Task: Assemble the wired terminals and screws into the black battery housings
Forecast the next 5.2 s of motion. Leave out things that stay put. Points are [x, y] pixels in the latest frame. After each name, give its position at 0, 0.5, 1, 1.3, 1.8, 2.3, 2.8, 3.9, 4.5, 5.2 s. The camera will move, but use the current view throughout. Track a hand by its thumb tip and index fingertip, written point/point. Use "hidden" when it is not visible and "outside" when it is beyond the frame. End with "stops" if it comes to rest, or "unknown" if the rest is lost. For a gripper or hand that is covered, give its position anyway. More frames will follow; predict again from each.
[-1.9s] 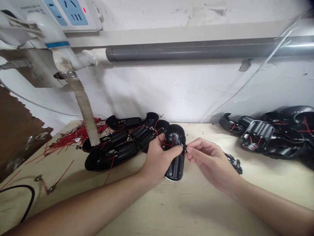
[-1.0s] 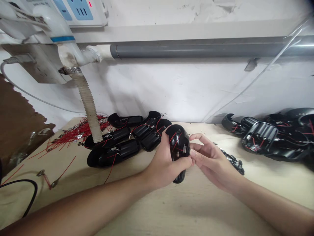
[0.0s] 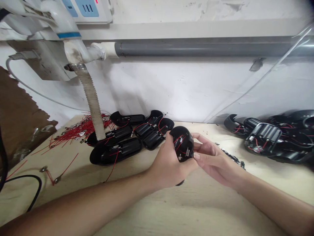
black battery housing with red wire: [183, 150] [183, 150] [184, 151] [184, 151] [184, 152] [182, 151] [181, 154] [189, 157] [187, 156] [186, 155]
left hand: [195, 161]/[189, 139] [195, 160]/[191, 141] [199, 164]/[195, 144] [198, 165]/[193, 143] [197, 163]/[192, 142] [186, 145]/[181, 135] [187, 147]/[180, 136] unknown
right hand: [193, 154]/[186, 137] [194, 152]/[186, 128] [194, 153]/[187, 129] [193, 154]/[187, 130] [192, 153]/[185, 129] [192, 144]/[185, 129] [192, 147]/[183, 130] [199, 163]/[184, 131] [191, 162]/[187, 129] [195, 163]/[189, 129]

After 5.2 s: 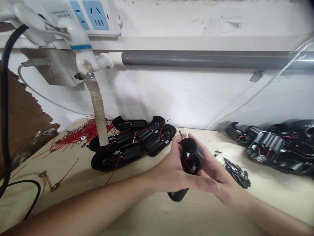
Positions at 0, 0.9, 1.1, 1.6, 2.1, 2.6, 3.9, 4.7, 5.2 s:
black battery housing with red wire: [189, 164] [193, 169] [191, 168] [188, 173] [189, 162] [187, 159] [185, 158] [186, 148] [182, 137]
left hand: [218, 194]/[196, 145] [225, 190]/[207, 160] [220, 178]/[204, 159] [204, 155]/[196, 151] [189, 153]/[181, 143] [191, 159]/[176, 140] [192, 160]/[177, 145] [189, 152]/[180, 132] [205, 189]/[204, 159]
right hand: [199, 172]/[192, 136] [194, 173]/[192, 140] [194, 169]/[192, 141] [196, 163]/[189, 138] [188, 165]/[184, 138] [184, 170]/[187, 139] [184, 169]/[186, 140] [188, 176]/[188, 143] [195, 168]/[194, 142]

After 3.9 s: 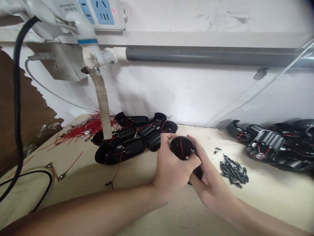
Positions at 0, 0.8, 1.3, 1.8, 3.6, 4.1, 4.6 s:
black battery housing with red wire: [185, 153] [186, 144] [183, 133] [151, 131] [140, 126] stops
black battery housing with red wire: [265, 146] [265, 146] [265, 146] [265, 146] hidden [194, 139] [182, 152]
left hand: [193, 155]/[178, 140] [190, 147]/[181, 128] [205, 181]/[204, 153] outside [214, 203]/[207, 205] [192, 138]/[187, 137] [188, 142]/[181, 140]
right hand: [184, 164]/[187, 136] [187, 170]/[189, 139] [195, 163]/[195, 138] [162, 152]/[155, 129] unknown

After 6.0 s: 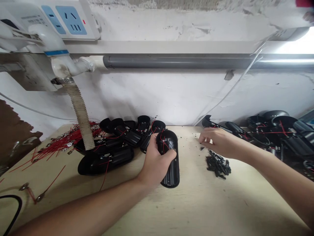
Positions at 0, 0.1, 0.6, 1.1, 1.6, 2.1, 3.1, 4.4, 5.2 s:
black battery housing with red wire: [169, 158] [168, 158] [169, 157] [171, 158] [172, 161] [169, 158] [172, 158] [170, 160] [175, 162]
small black plastic insert: hidden hidden [184, 144] [183, 151] [183, 151] [183, 152] [181, 154] [181, 158] hidden
left hand: [175, 151]/[167, 141] [175, 151]/[167, 141] [173, 149]/[164, 138] [177, 152]/[170, 139] [179, 154]/[173, 141] [176, 150]/[169, 141] [178, 151]/[170, 139] [178, 154]/[174, 149] [193, 176]/[179, 139]
right hand: [203, 141]/[203, 145] [203, 140]/[202, 145] [187, 144]/[184, 142] [184, 151]/[183, 145] [184, 153]/[184, 143] [184, 151]/[182, 151] [180, 155]/[179, 156] [181, 157]/[183, 156] [183, 168]/[173, 143]

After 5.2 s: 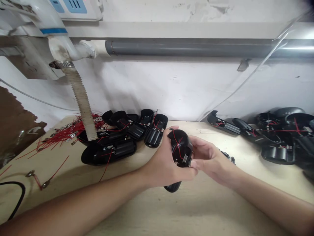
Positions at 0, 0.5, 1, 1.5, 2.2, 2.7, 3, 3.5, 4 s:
left hand: [198, 171]/[184, 134] [206, 181]/[184, 131] [197, 175]/[188, 139] unknown
right hand: [188, 163]/[177, 138] [194, 173]/[186, 145] [192, 164]/[178, 136] [188, 163]/[179, 135] [190, 160]/[181, 134] [188, 162]/[182, 135] [189, 163]/[185, 137] [190, 144]/[181, 133] [187, 154]/[182, 139]

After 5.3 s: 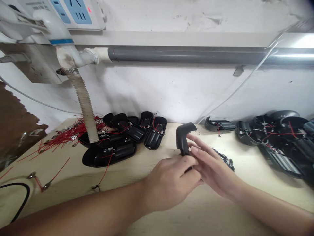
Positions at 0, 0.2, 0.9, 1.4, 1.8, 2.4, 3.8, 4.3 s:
black battery housing with red wire: [185, 146] [182, 147] [137, 133] [128, 137] [123, 141] stops
black battery housing with red wire: [220, 125] [220, 125] [220, 125] [220, 125] [220, 125] [217, 119] [175, 152] [175, 152]
left hand: [202, 179]/[198, 179] [202, 189]/[203, 186] [198, 201]/[200, 203] [196, 198]/[193, 196] [195, 180]/[188, 183] [194, 179]/[191, 178] [174, 144]/[165, 132] [174, 143]/[168, 128]
right hand: [190, 146]/[184, 136] [187, 150]/[180, 138] [143, 136]/[136, 127] [135, 134]/[126, 117] [217, 108]/[217, 109] [215, 125]/[219, 124] unknown

